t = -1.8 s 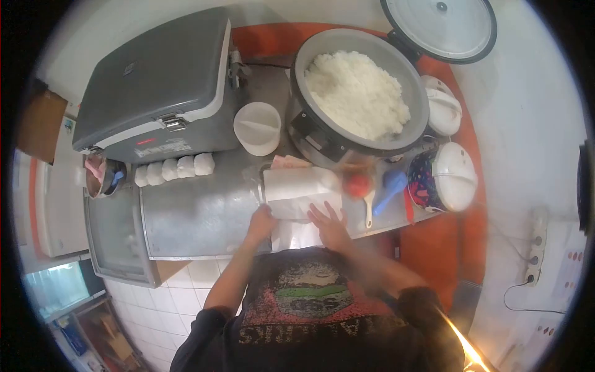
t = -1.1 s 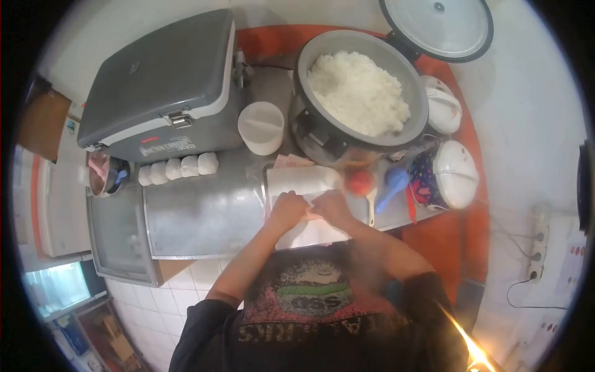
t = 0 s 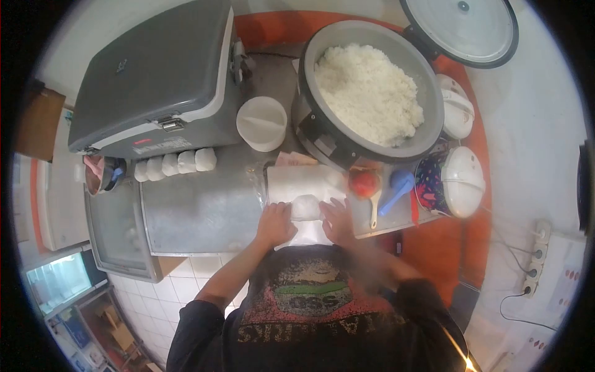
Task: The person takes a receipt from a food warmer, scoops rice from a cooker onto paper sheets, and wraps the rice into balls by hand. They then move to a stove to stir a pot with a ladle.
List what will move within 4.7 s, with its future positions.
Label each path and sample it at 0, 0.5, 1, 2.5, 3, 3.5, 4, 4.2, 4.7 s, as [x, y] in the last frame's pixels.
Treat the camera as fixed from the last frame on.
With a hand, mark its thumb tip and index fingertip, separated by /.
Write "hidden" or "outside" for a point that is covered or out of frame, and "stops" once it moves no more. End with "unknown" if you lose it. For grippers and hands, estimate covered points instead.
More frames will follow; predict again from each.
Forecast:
blue plastic rice scoop: [400, 186] [400, 186] [400, 186] [399, 187] [408, 179] [398, 183] [401, 186] [403, 188] [448, 188]
gray cooler box lid: [152, 72] [152, 72] [152, 72] [152, 72] [152, 72] [152, 72] [142, 69] [130, 44] [146, 54]
white paper rice wrapper: [306, 207] [308, 202] [304, 204] [229, 156] stops
left hand: [287, 217]/[289, 211] [291, 202]/[292, 203] [293, 218]/[294, 209] [229, 159]/[223, 159] [230, 311]/[248, 286] [159, 306]/[157, 296] [148, 102]/[147, 88] [118, 36]/[117, 15] [126, 49]/[118, 34]
right hand: [328, 214]/[322, 204] [325, 193]/[324, 189] [296, 207]/[317, 197] [386, 198]/[390, 198] [397, 195]/[402, 197] [398, 194]/[404, 197] [397, 192]/[403, 196] [400, 190]/[406, 195] [445, 194]/[454, 197]

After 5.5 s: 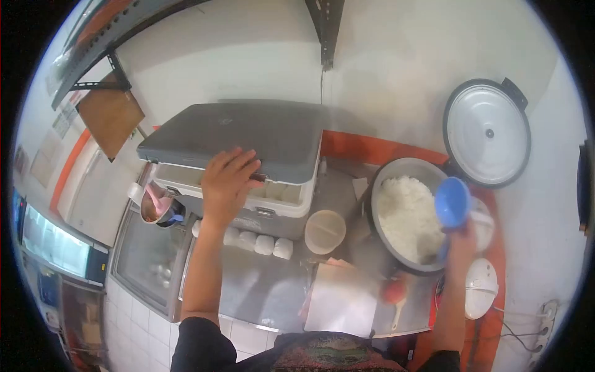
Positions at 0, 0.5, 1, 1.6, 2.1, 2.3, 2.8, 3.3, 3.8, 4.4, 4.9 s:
blue plastic rice scoop: [452, 205] [450, 205] [423, 215] [407, 209] [392, 228] [393, 225] [416, 229] [343, 304] [351, 301] [422, 289] [423, 287]
gray cooler box lid: [237, 139] [242, 150] stops
molded portion of rice: hidden hidden hidden hidden hidden hidden [415, 223] hidden hidden [349, 308] [349, 308]
left hand: [260, 183]/[256, 165] [265, 216]/[258, 198] [374, 273]/[366, 244] [373, 272]/[366, 243] [373, 272]/[366, 243] [373, 272]/[366, 243] [342, 291]/[340, 266] [322, 315]/[330, 282] [326, 287]/[331, 274] [342, 290]/[345, 276] [345, 282]/[346, 279]
right hand: [451, 227]/[462, 210] [458, 221]/[465, 207] [432, 222]/[433, 220] [423, 215]/[422, 208] [404, 238]/[404, 235] [404, 238]/[403, 242] [415, 253]/[412, 252] [351, 320]/[352, 304] [361, 322]/[367, 302] [417, 308]/[426, 300] [360, 289]/[359, 278]

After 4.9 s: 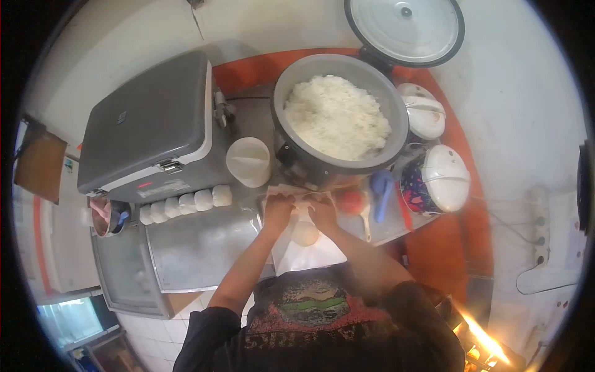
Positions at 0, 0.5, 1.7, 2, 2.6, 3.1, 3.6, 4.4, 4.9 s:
white paper rice wrapper: [305, 232] [304, 236] [298, 243] [303, 238] [300, 231] [301, 232] [301, 229] [281, 226] [234, 206]
left hand: [292, 207]/[292, 203] [290, 229]/[291, 228] [288, 244]/[290, 240] [298, 241]/[296, 236] [288, 229]/[287, 226] [283, 242]/[286, 234] [287, 235]/[286, 232] [278, 232]/[278, 221] [239, 209]/[240, 206]
right hand: [311, 209]/[306, 198] [328, 223]/[329, 221] [313, 250]/[310, 240] [313, 235]/[314, 234] [315, 226]/[315, 223] [326, 238]/[319, 229] [315, 224]/[316, 219] [276, 226]/[284, 206] [313, 208]/[319, 198]

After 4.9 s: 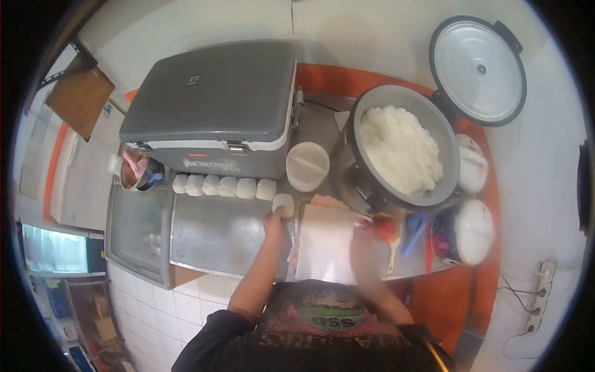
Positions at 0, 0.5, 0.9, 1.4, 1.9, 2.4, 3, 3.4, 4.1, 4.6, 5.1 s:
blue plastic rice scoop: [416, 229] [416, 229] [453, 235] [421, 118] [388, 127] [382, 155] [402, 175] [334, 246] [382, 241] [418, 229] [416, 233]
white paper rice wrapper: [283, 205] [286, 189] stops
molded portion of rice: hidden hidden hidden hidden hidden hidden [397, 171] [370, 209] [337, 249] [337, 249] hidden
left hand: [283, 208]/[283, 205] [281, 190]/[281, 191] [282, 216]/[275, 210] [366, 195]/[354, 163] [366, 195]/[352, 164] [367, 195]/[352, 163] [325, 228]/[324, 202] [313, 255]/[320, 219] [322, 235]/[326, 221] [338, 231]/[338, 228] [310, 237]/[314, 231]
right hand: [353, 228]/[361, 220] [407, 243]/[419, 240] [438, 244]/[441, 244] [432, 127]/[434, 124] [400, 138]/[400, 131] [395, 168]/[393, 165] [406, 204]/[402, 201] [347, 261]/[348, 245] [380, 265]/[391, 247] [402, 242]/[408, 233] [348, 270]/[341, 249]

